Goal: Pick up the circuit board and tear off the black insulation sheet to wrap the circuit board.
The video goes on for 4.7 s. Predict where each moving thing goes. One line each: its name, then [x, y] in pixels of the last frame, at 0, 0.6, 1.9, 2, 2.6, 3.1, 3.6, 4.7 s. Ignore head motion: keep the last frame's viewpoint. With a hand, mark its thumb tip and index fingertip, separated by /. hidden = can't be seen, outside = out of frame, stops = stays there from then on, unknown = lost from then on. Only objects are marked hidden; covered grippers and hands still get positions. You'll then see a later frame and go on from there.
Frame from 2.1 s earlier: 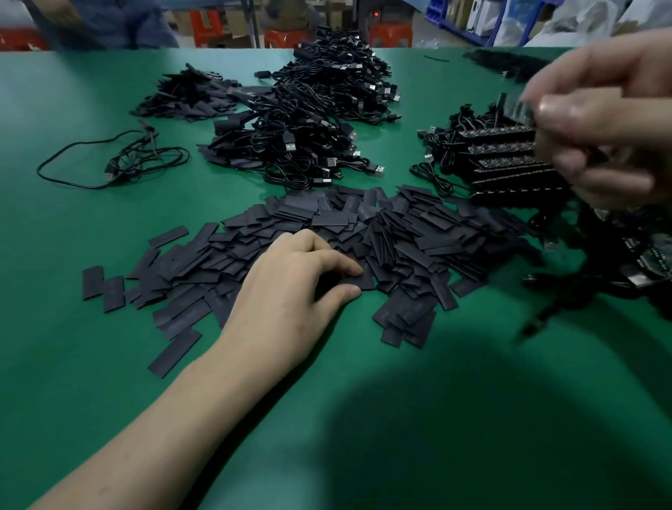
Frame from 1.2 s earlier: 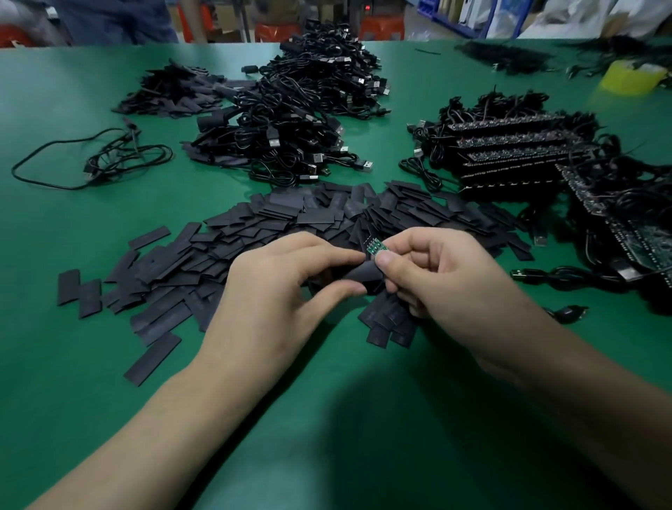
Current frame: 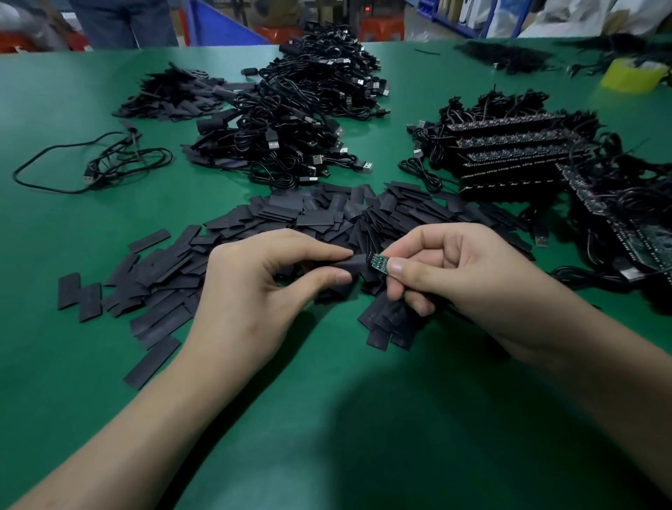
small green circuit board with USB cable: [380, 263] [379, 284] [374, 269] [375, 268] [376, 264] [375, 269] [377, 271] [381, 263]
black insulation sleeve: [353, 264] [356, 282] [344, 269] [347, 269] [348, 268] [348, 272] [348, 273] [346, 268]
left hand: [345, 273]/[346, 253] [351, 295]/[353, 267] [348, 278]/[351, 256] [349, 278]/[352, 257] [366, 279]/[364, 250] [359, 276]/[365, 250] [362, 276]/[367, 249] [366, 271]/[366, 242]
right hand: [386, 267]/[384, 270] [385, 284]/[385, 287] [384, 281]/[388, 268] [383, 279]/[387, 269] [389, 266]/[390, 260] [391, 275]/[389, 270] [389, 275]/[391, 271] [387, 275]/[390, 241]

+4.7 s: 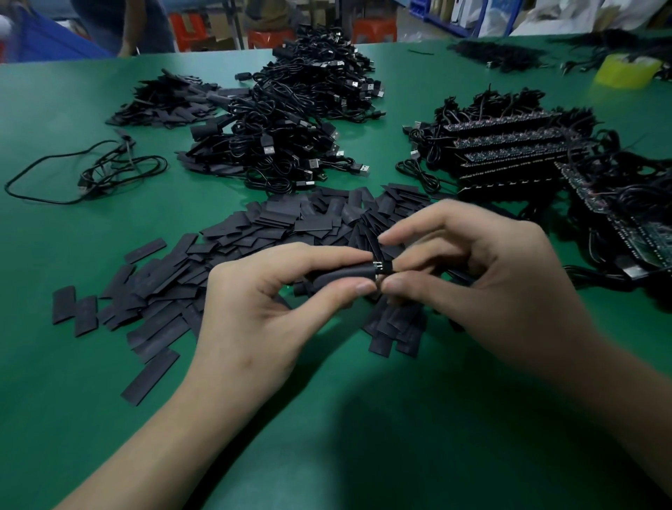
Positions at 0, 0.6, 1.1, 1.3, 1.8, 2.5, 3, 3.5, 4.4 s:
small green circuit board with USB cable: [381, 269] [384, 261] [373, 282] [370, 289] [360, 291] [365, 301] [363, 295] [368, 282] hidden
black insulation sleeve: [345, 276] [352, 254] [357, 266] [355, 273] [349, 277] [357, 284] [351, 279] [355, 272] hidden
left hand: [366, 279]/[366, 249] [345, 257]/[332, 221] [334, 245]/[333, 249] [343, 252]/[328, 260] [337, 248]/[330, 250] [346, 266]/[348, 261] [336, 252]/[335, 257] [343, 257]/[330, 258] [343, 259]/[353, 260]
right hand: [388, 282]/[390, 247] [388, 265]/[390, 262] [381, 287]/[371, 263] [374, 293]/[368, 272] [370, 291]/[367, 275] [381, 284]/[373, 277] [369, 294]/[364, 270] [372, 282]/[367, 268] [277, 32]/[285, 37]

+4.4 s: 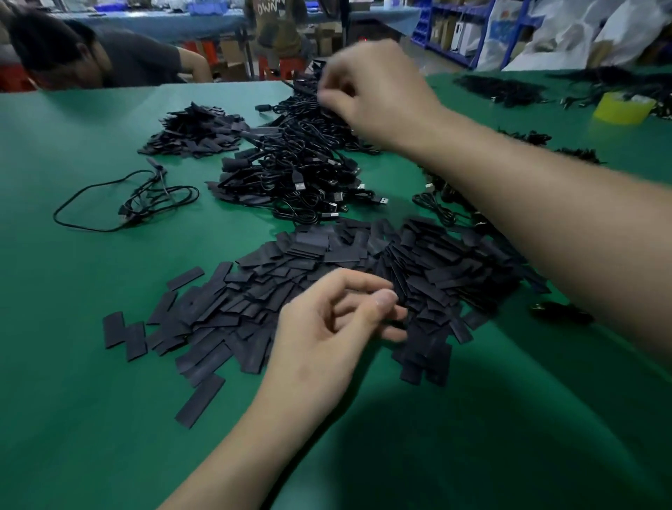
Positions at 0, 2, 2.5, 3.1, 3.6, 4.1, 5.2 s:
circuit board panel with black cables: hidden hidden hidden hidden [520, 314] [446, 308] [437, 347]
small green circuit board with USB cable: hidden hidden hidden hidden [417, 335] [395, 322] [402, 343]

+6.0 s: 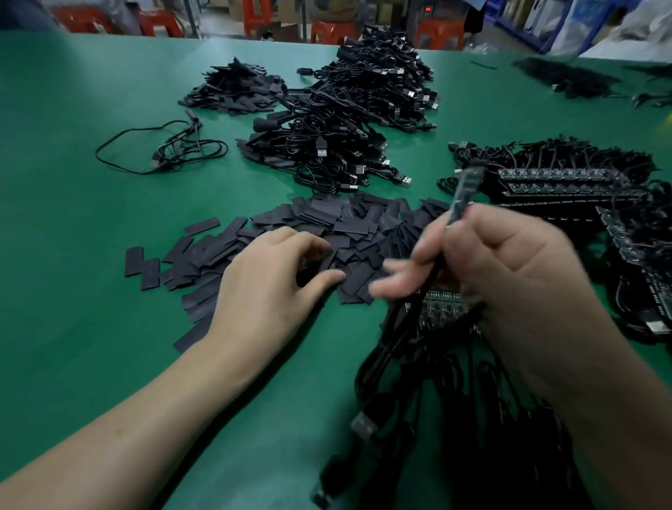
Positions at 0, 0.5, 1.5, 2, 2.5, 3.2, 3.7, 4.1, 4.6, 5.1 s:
small green circuit board with USB cable: [465, 192] [530, 118] [400, 258] [388, 274] [395, 298] [387, 276] stops
black insulation sleeve: [326, 260] [354, 250] [360, 262] [357, 267] [371, 297] [359, 277] [360, 274] [369, 277] [371, 265] [370, 258]
left hand: [344, 268]/[329, 248] [338, 252]/[349, 238] [362, 272]/[364, 250] [358, 275]/[362, 253] [374, 306]/[379, 279] [367, 285]/[374, 266] [371, 279]/[374, 256] [372, 280]/[375, 257] [375, 276]/[372, 238] [369, 270]/[360, 232]
right hand: [448, 226]/[420, 263] [499, 144]/[480, 201] [418, 256]/[413, 299] [400, 274]/[412, 316] [396, 292]/[410, 333] [403, 277]/[400, 274] [403, 276]/[398, 274] [407, 286]/[388, 278] [402, 283]/[387, 273] [393, 281]/[380, 254]

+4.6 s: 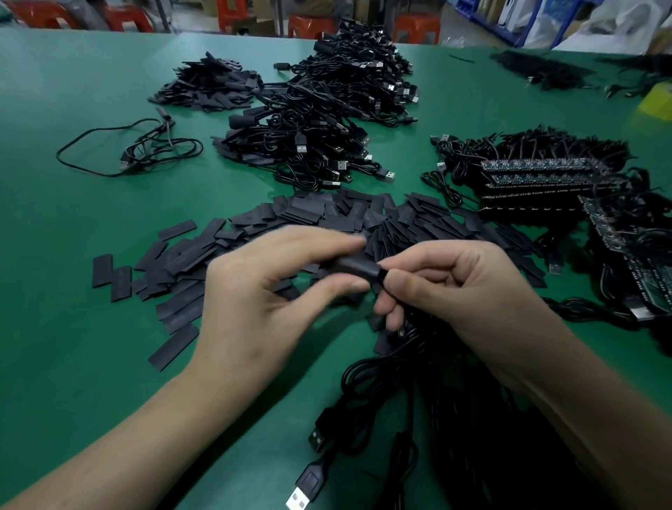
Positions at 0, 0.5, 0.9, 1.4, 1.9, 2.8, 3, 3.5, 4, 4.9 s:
small green circuit board with USB cable: [382, 276] [378, 276] [377, 273] [372, 278] [370, 278] [366, 281] [368, 278] [369, 279] [366, 287] [368, 289]
left hand: [360, 276]/[356, 236] [354, 270]/[343, 231] [346, 258]/[341, 230] [337, 253]/[343, 227] [356, 271]/[347, 242] [361, 285]/[354, 246] [359, 264]/[347, 243] [341, 252]/[338, 250] [338, 255]/[340, 242] [342, 259]/[341, 251]
right hand: [389, 283]/[372, 272] [380, 280]/[365, 253] [380, 280]/[372, 265] [377, 281]/[370, 257] [370, 288]/[367, 273] [373, 289]/[362, 271] [375, 283]/[364, 264] [381, 277]/[369, 263] [377, 279]/[372, 270] [383, 279]/[374, 278]

